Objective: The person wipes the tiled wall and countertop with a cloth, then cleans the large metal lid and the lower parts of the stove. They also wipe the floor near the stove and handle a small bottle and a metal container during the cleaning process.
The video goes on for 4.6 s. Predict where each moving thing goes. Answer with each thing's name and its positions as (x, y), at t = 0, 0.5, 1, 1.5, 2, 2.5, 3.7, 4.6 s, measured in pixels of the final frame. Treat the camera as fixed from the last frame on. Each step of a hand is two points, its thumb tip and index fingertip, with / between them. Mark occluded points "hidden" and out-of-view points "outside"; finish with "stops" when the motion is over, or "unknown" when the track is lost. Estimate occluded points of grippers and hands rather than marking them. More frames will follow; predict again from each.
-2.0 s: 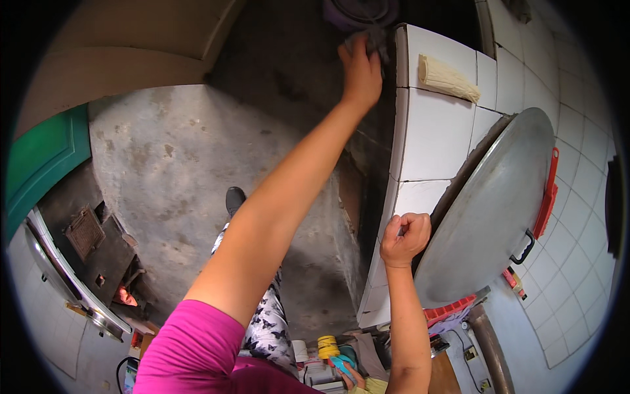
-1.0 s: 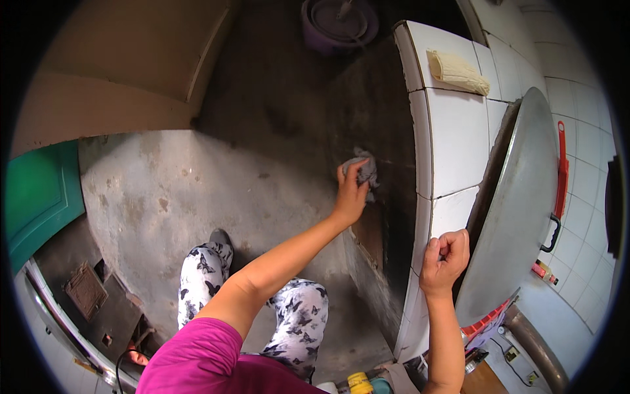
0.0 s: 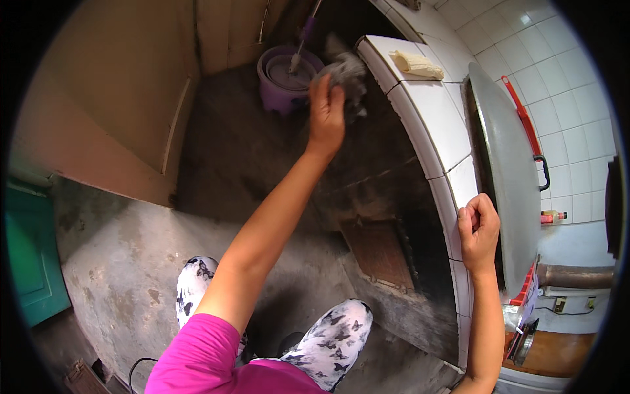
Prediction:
grey cleaning cloth: (345, 77) (312, 175) (314, 160) (351, 54) (350, 76) (379, 127) (294, 168) (273, 145)
left hand: (343, 99)/(336, 79) (309, 169)/(299, 159) (316, 168)/(311, 151) (359, 73)/(346, 55) (362, 93)/(355, 73) (381, 145)/(385, 119) (303, 171)/(291, 164) (284, 148)/(274, 142)

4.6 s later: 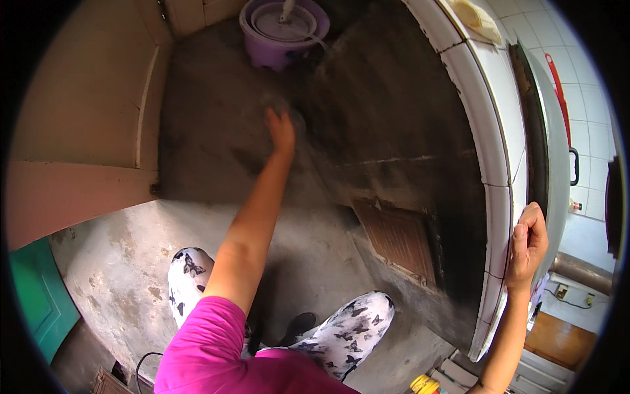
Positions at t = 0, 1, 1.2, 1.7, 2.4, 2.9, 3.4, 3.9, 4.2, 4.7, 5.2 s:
grey cleaning cloth: (283, 111) (345, 180) (353, 150) (338, 159) (339, 130) (335, 136) (366, 12) (309, 143) (341, 29) (322, 138) (306, 85)
left hand: (297, 115)/(284, 108) (343, 197)/(339, 176) (354, 164)/(337, 137) (348, 168)/(336, 145) (327, 108)/(336, 99) (326, 119)/(326, 111) outside (284, 128)/(301, 116) (365, 46)/(353, 23) (315, 131)/(310, 111) (321, 96)/(310, 79)
right hand: (519, 227)/(524, 240) (513, 213)/(518, 229) (514, 217)/(520, 234) (510, 217)/(517, 231) (515, 222)/(520, 236) (513, 219)/(519, 232) stops

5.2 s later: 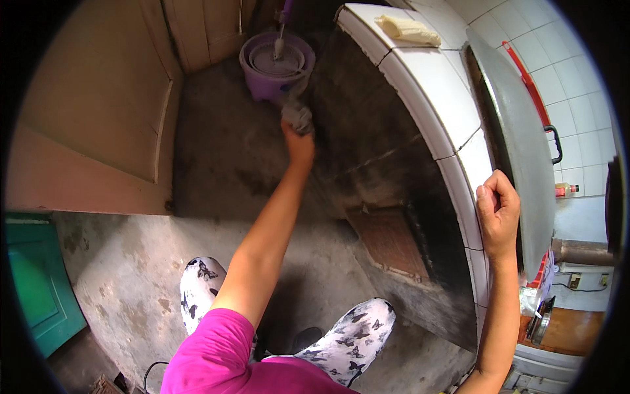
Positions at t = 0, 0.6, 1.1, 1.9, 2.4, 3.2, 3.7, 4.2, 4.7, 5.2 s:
grey cleaning cloth: (297, 113) (317, 135) (370, 98) (396, 117) (470, 287) (411, 326) (424, 323) (454, 357) (457, 345) (407, 316)
wooden door with brown and turquoise sides: (93, 118) (93, 118) (93, 118) (93, 118) (93, 118) (93, 118) (93, 118) (158, 124) (150, 118) (181, 116)
left hand: (311, 122)/(300, 108) (341, 139)/(335, 131) (384, 106)/(377, 96) (285, 200)/(305, 197) (311, 217)/(315, 219) (321, 234)/(320, 235) (324, 231)/(323, 225) (134, 164)/(132, 161) (96, 192)/(86, 180) (135, 154)/(125, 146)
right hand: (481, 189)/(490, 204) (480, 187)/(491, 200) (481, 176)/(488, 186) (351, 120)/(349, 114) (469, 309)/(471, 298) (406, 325)/(417, 321) (421, 320)/(430, 327) (445, 356)/(459, 362) (454, 332)/(461, 348) (401, 316)/(413, 315)

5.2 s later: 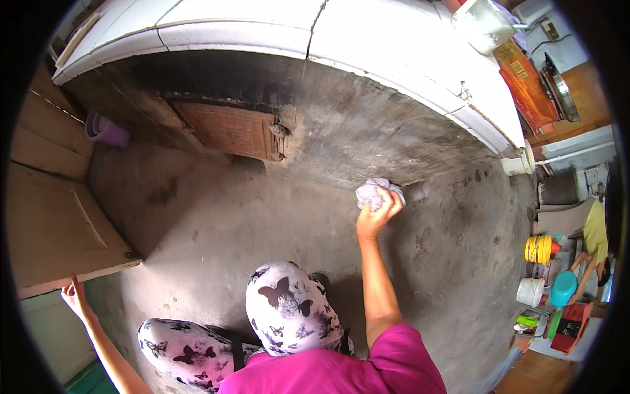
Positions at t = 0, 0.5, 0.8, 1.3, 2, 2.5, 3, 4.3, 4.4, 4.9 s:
grey cleaning cloth: (378, 194) (380, 158) (371, 162) (332, 179) (354, 203) (423, 190) (362, 164) (345, 145) (325, 167) (445, 155)
wooden door with brown and turquoise sides: (61, 229) (72, 197) (69, 191) (76, 187) stops
left hand: (72, 277)/(69, 279) (83, 205)/(67, 209) (86, 187)/(64, 195) (128, 210)/(121, 197) (356, 197)/(366, 192) (282, 223)/(287, 214) (243, 239)/(248, 237) (245, 229)/(249, 228) (245, 229)/(249, 228) (234, 223)/(238, 222)
right hand: (371, 200)/(382, 188) (356, 157)/(354, 147) (367, 163)/(369, 141) (343, 177)/(332, 172) (361, 218)/(379, 181) (409, 190)/(446, 178) (351, 167)/(338, 161) (337, 149)/(328, 146) (323, 172)/(310, 169) (433, 145)/(456, 146)

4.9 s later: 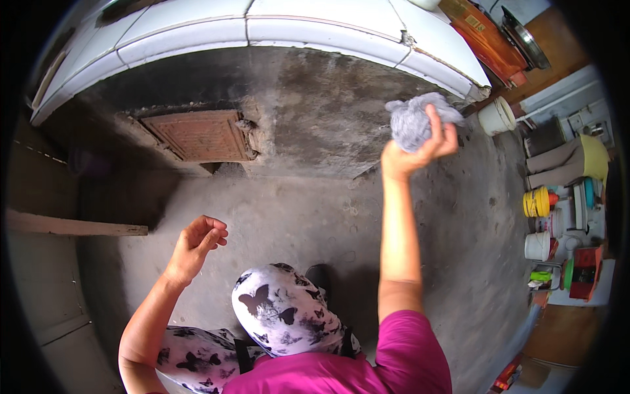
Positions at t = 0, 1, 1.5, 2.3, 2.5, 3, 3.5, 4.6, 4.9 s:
grey cleaning cloth: (418, 120) (437, 178) (325, 173) (425, 141) (448, 116) (380, 170) (395, 152) (348, 82) (444, 165)
left hand: (218, 231)/(223, 230) (211, 222)/(216, 224) (213, 223)/(217, 224) (220, 226)/(224, 226) (225, 228)/(229, 228) (223, 225)/(228, 225) (228, 227)/(232, 227) (232, 232)/(237, 231) (232, 237)/(236, 235)
right hand: (404, 113)/(427, 108) (435, 177)/(436, 169) (348, 170)/(337, 159) (448, 141)/(445, 126) (415, 117)/(449, 104) (374, 176)/(399, 161) (392, 157)/(411, 142) (360, 97)/(331, 86) (443, 180)/(452, 159)

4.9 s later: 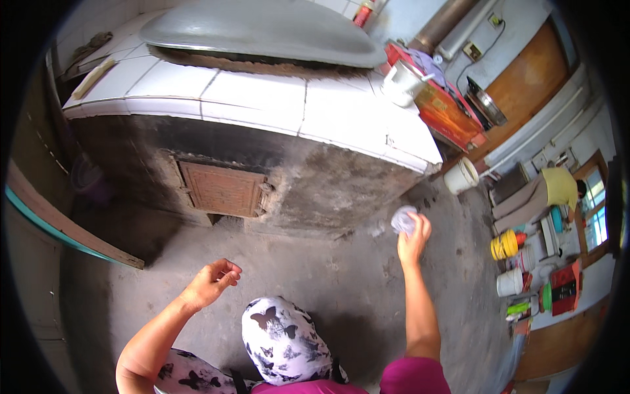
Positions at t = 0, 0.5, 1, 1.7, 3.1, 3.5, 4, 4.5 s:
grey cleaning cloth: (404, 220) (389, 218) (328, 156) (374, 174) (124, 114) (383, 162) (347, 169) (322, 149)
left hand: (236, 274)/(238, 274) (241, 272)/(243, 272) (238, 273)/(240, 273) (244, 275)/(246, 273) (253, 284)/(252, 278) (251, 285)/(251, 278) (250, 286)/(250, 282) (245, 284)/(244, 281)
right hand: (404, 231)/(409, 214) (420, 221)/(399, 195) (340, 163)/(330, 148) (370, 172)/(359, 160) (147, 118)/(124, 114) (405, 172)/(383, 164) (343, 177)/(336, 173) (329, 163)/(315, 147)

